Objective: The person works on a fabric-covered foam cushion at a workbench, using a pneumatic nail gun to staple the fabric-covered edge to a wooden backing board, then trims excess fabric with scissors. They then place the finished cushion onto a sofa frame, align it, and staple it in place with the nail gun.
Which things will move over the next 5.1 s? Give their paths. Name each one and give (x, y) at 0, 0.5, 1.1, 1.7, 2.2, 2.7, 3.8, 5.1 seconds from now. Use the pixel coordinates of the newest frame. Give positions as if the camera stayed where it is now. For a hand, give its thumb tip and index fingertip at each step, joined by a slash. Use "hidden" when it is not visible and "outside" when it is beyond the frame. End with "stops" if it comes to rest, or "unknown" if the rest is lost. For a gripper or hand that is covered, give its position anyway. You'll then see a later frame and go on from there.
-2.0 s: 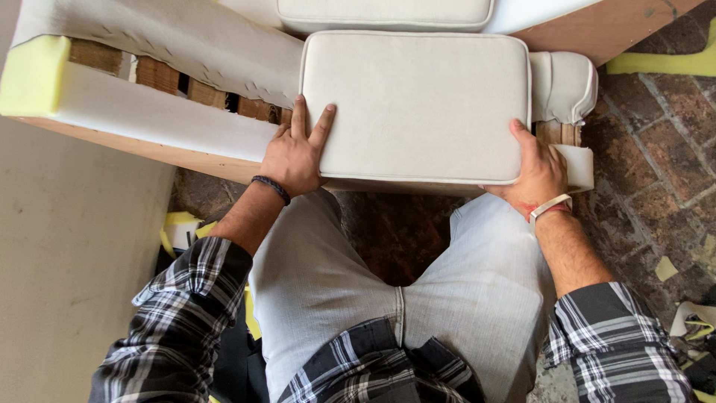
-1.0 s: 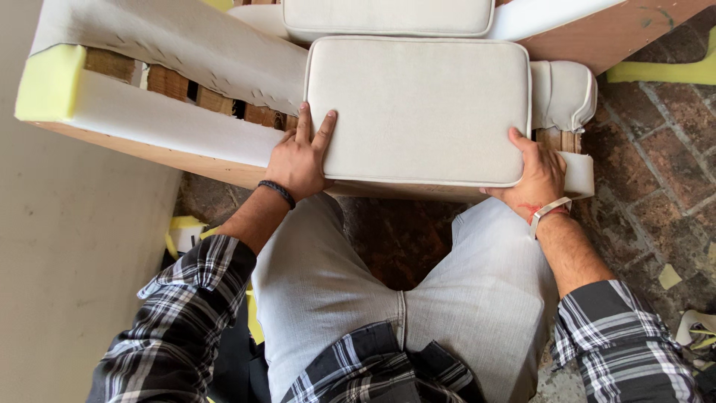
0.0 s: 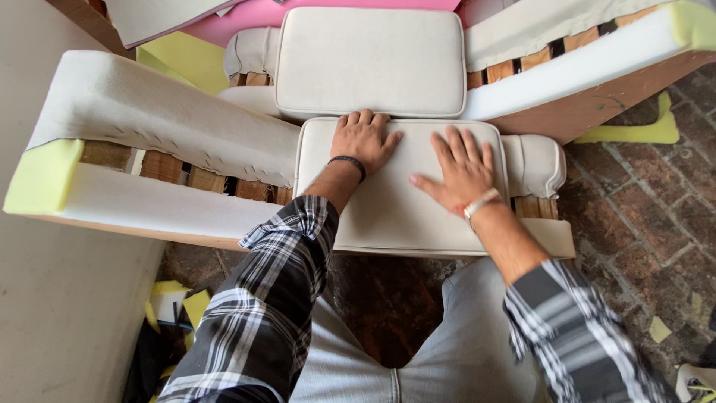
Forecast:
cream rectangular piped cushion: (401, 185) (396, 188) (394, 190) (398, 187) (396, 185) (396, 178) (387, 195) (387, 195)
left hand: (402, 131)/(387, 114) (397, 114)/(380, 125) (395, 116)/(374, 130) (395, 113)/(376, 128) (388, 143)/(386, 122) (347, 168)/(334, 133) (330, 162)/(326, 137) (433, 185)/(405, 143)
right hand: (414, 179)/(437, 134) (398, 128)/(421, 139) (395, 125)/(421, 136) (399, 124)/(423, 136) (406, 119)/(418, 128) (408, 106)/(416, 112) (339, 162)/(337, 136) (449, 219)/(473, 184)

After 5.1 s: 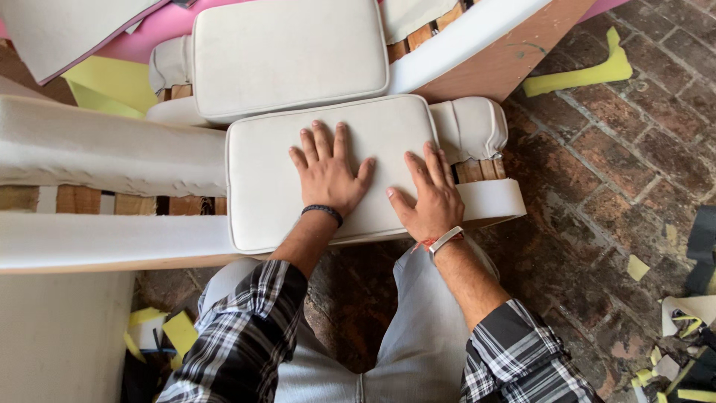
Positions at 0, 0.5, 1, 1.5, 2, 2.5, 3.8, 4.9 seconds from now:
blue pneumatic nail gun: hidden hidden hidden hidden hidden hidden (540, 143) (519, 132)
left hand: (371, 160)/(336, 123) (401, 149)/(391, 112) (401, 151)/(393, 116) (402, 157)/(396, 119) (375, 167)/(384, 145) (378, 169)/(386, 152) (402, 140)/(394, 112) (403, 112)/(375, 82)
right hand: (391, 192)/(407, 152) (388, 200)/(412, 154) (381, 211)/(411, 162) (381, 221)/(408, 186) unknown

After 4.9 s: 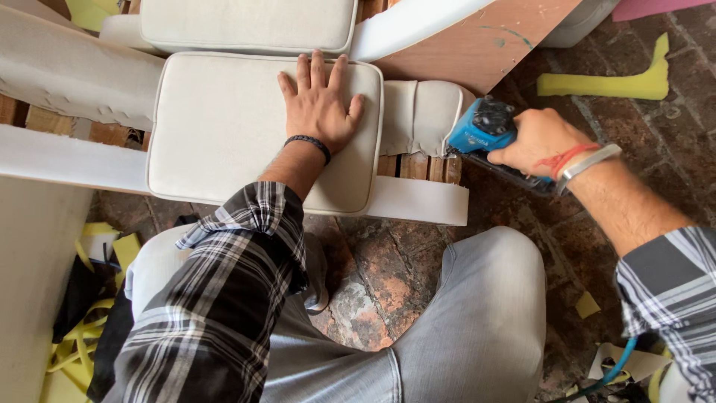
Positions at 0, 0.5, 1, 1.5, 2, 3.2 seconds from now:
blue pneumatic nail gun: (496, 143) (465, 141) (452, 137) (463, 132) (463, 133) (439, 222)
right hand: (491, 158)/(509, 150) (457, 161)/(474, 150) (444, 159)/(462, 146) (448, 151)/(468, 155) (449, 156)/(462, 143) (405, 150)/(404, 142)

